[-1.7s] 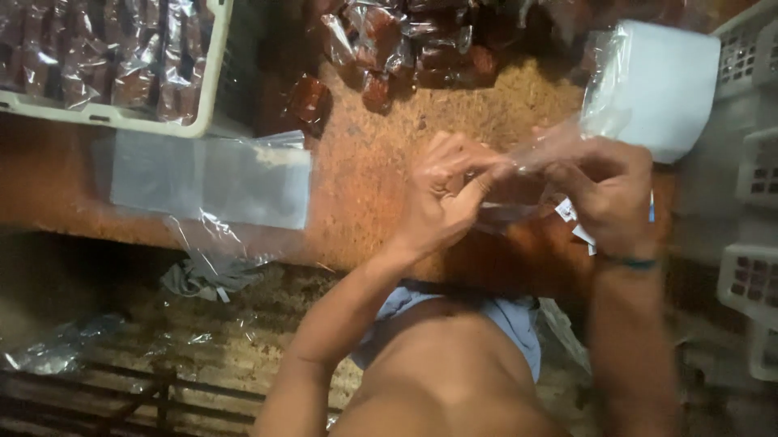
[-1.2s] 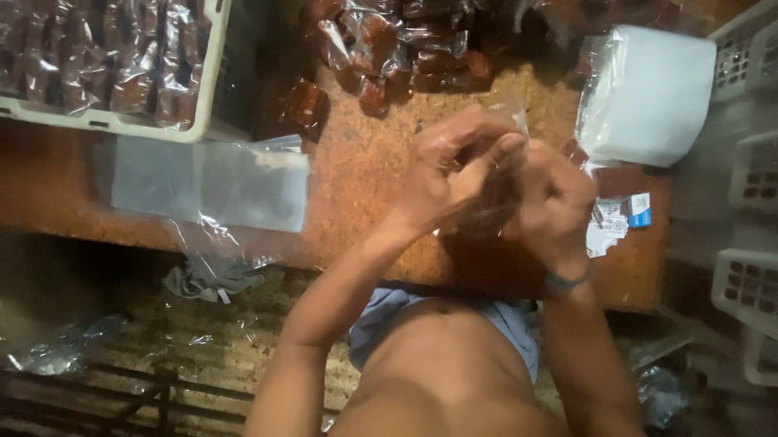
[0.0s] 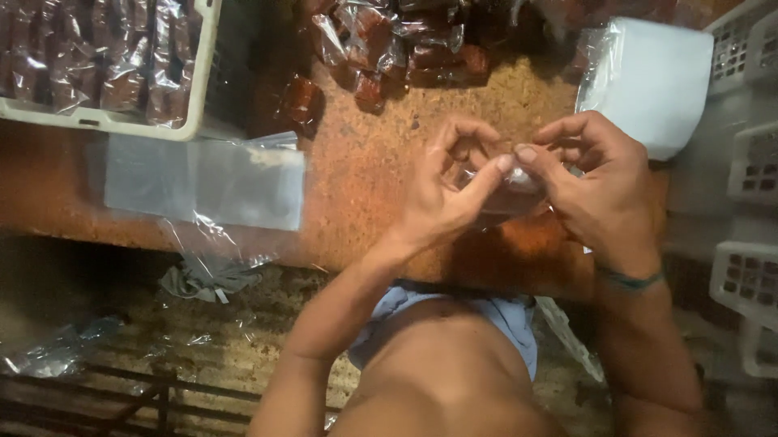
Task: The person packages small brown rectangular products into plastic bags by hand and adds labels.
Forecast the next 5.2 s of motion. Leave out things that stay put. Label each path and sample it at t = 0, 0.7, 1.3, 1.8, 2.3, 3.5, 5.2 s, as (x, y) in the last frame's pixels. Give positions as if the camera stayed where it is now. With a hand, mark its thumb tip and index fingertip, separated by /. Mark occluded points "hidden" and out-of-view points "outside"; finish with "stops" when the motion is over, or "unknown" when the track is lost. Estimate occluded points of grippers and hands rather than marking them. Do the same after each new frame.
filled clear bag of brown blocks: (504, 192) (510, 204) (511, 197) (531, 199) (534, 205) (445, 186) hidden
metal stapler with pink tip: hidden hidden (587, 194) (591, 148) (605, 161) (578, 179) (578, 179)
left hand: (508, 161)/(497, 142) (512, 168)/(499, 187) (508, 168)/(498, 177) (550, 170)/(546, 175) (551, 178)/(549, 177) (419, 164)/(430, 120) outside
right hand: (522, 147)/(537, 144) (586, 141)/(572, 144) (606, 165)/(611, 162) (609, 143)/(596, 129) (645, 101)/(596, 157) (475, 193)/(478, 123) (447, 169)/(455, 155)

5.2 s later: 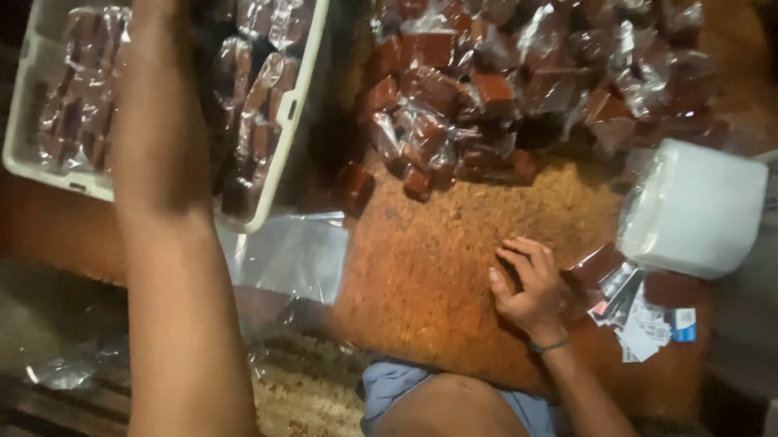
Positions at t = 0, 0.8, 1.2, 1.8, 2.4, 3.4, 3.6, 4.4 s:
clear plastic bag: hidden (295, 259) (286, 274) (471, 272) (443, 260) (445, 264) (437, 255) (447, 259)
wrapped brown block: hidden hidden hidden (527, 257) (524, 282) (522, 290) (522, 290) (504, 283)
wrapped brown block: (592, 267) (592, 267) (592, 267) (592, 267) (592, 267) (583, 288) (555, 320) (512, 299)
left hand: (331, 76)/(317, 56) (348, 286)/(334, 279) (326, 260)/(329, 253) (476, 314)/(480, 301) (465, 284)/(460, 296) (462, 292)/(479, 285) (453, 300)/(472, 280) (459, 328)/(485, 277)

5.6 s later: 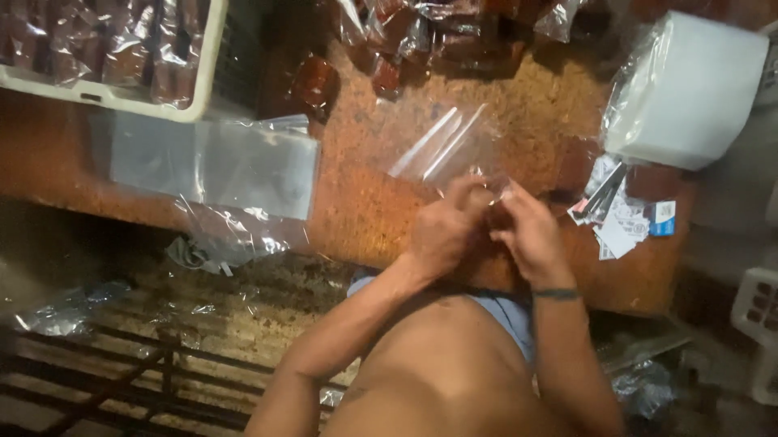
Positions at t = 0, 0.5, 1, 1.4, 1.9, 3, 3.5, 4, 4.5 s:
clear plastic bag: (444, 155) (456, 150) (449, 138) (448, 136) (449, 127) (449, 127) (449, 127) (454, 138) (460, 135)
wrapped brown block: (492, 198) (464, 162) (457, 144) (460, 131) stops
wrapped brown block: (496, 216) (470, 180) (459, 166) (459, 153) stops
wrapped brown block: hidden hidden hidden outside outside (496, 207) (530, 214) (543, 226) (484, 240)
wrapped brown block: hidden hidden hidden hidden outside (477, 188) (506, 203) (527, 226) (469, 242)
left hand: (476, 213)/(494, 193) (446, 194)/(446, 163) (443, 208)/(441, 160) (433, 120)/(404, 145) outside (461, 195)/(482, 188) (481, 216)/(468, 173) (462, 195)/(431, 151) (453, 208)/(445, 172)
right hand: (508, 198)/(499, 175) (475, 208)/(482, 207) (451, 161)/(467, 149) (486, 36)/(492, 17) outside (501, 218)/(513, 167) (505, 231)/(544, 188) (521, 247)/(563, 188) (485, 237)/(473, 215)

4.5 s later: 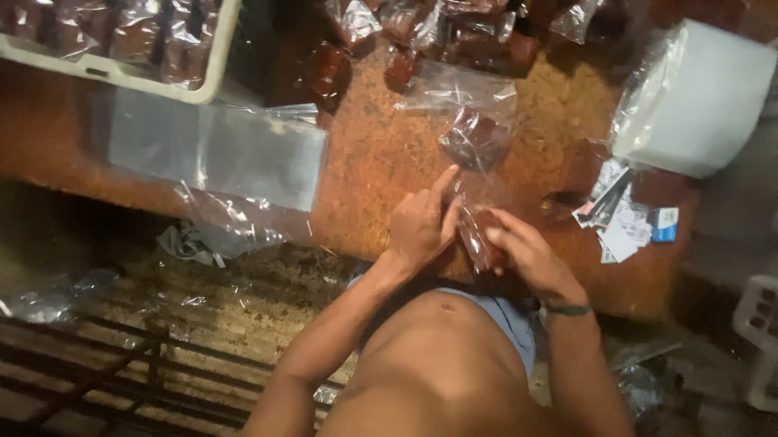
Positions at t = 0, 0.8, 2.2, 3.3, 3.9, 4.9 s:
clear plastic bag: (472, 131) (465, 131) (471, 142) (466, 136) (459, 136) (469, 152)
wrapped brown block: (489, 238) (489, 226) (491, 176) hidden hidden (474, 156)
wrapped brown block: (473, 240) (480, 238) (481, 190) hidden hidden hidden
left hand: (459, 206)/(452, 169) (472, 194)/(462, 155) (462, 209)/(467, 177) (486, 153)/(476, 114) (491, 189)/(492, 182) (462, 112)/(453, 116)
right hand: (491, 235)/(478, 213) (488, 221)/(490, 193) (492, 201)/(510, 179) (474, 187)/(501, 141) (478, 171)/(492, 150) (472, 177)/(490, 146)

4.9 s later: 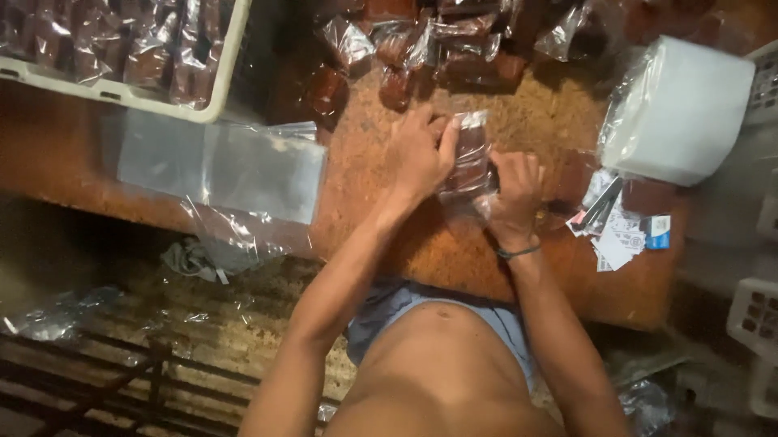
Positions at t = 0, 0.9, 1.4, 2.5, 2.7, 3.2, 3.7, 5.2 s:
clear plastic bag: (464, 164) (465, 166) (465, 153) (453, 136) (453, 136) (453, 136) (453, 136) (460, 144)
wrapped brown block: (468, 134) hidden hidden (454, 105) (454, 105) (454, 105) (454, 105) (455, 112)
wrapped brown block: (469, 168) hidden hidden (456, 145) (456, 145) (456, 145) (456, 145) (466, 147)
wrapped brown block: hidden hidden hidden (499, 199) (494, 188) (461, 183) (472, 227) (479, 179)
wrapped brown block: hidden hidden hidden hidden hidden (549, 57) (498, 236) (482, 193)
left hand: (457, 126)/(449, 130) (483, 147)/(474, 115) (496, 137)/(497, 98) (490, 193)/(488, 176) (487, 231)/(485, 184) (445, 192)/(453, 168) (487, 227)/(484, 204) (456, 213)/(456, 175)
right hand: (467, 188)/(485, 158) (475, 179)/(481, 164) (574, 106)/(587, 78) (490, 221)/(516, 171) (493, 187)/(497, 156) (547, 81)/(560, 71) (494, 235)/(497, 205) (471, 198)/(493, 175)

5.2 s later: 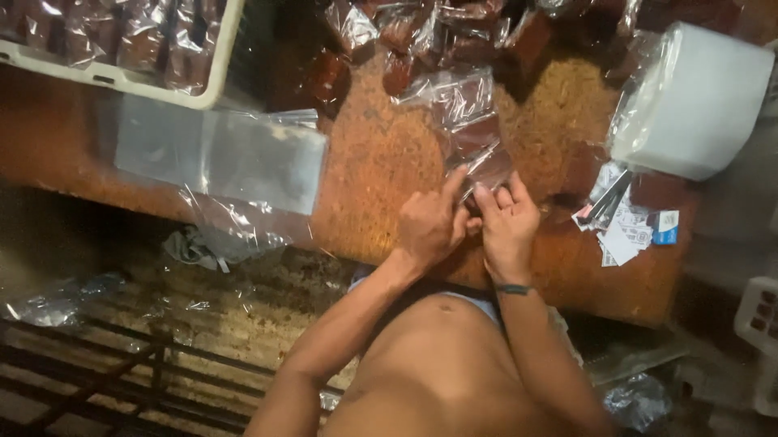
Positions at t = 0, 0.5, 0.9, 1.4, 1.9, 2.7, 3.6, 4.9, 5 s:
wrapped brown block: (464, 97) (461, 90) (466, 92) (457, 76) stops
wrapped brown block: (474, 134) (469, 128) (472, 126) (460, 110) stops
wrapped brown block: (486, 168) (475, 161) (476, 161) (462, 142) stops
wrapped brown block: hidden hidden hidden hidden (538, 49) (432, 181) (492, 194) (475, 239) (476, 227)
wrapped brown block: hidden hidden hidden hidden hidden (532, 138) (509, 203) (487, 248) (490, 236)
left hand: (462, 202)/(463, 163) (448, 199)/(455, 168) (452, 202)/(454, 197) (462, 187)/(472, 175) (445, 174)/(434, 143) (414, 166)/(433, 155) (478, 198)/(499, 170) (451, 195)/(463, 188) (460, 199)/(476, 186)
right hand: (477, 187)/(501, 164) (471, 194)/(484, 179) (471, 176)/(500, 142) (480, 168)/(490, 150) (514, 64)/(529, 42) (510, 148)/(524, 126) (495, 218)/(507, 196) (492, 237)/(480, 205) (490, 222)/(478, 199)

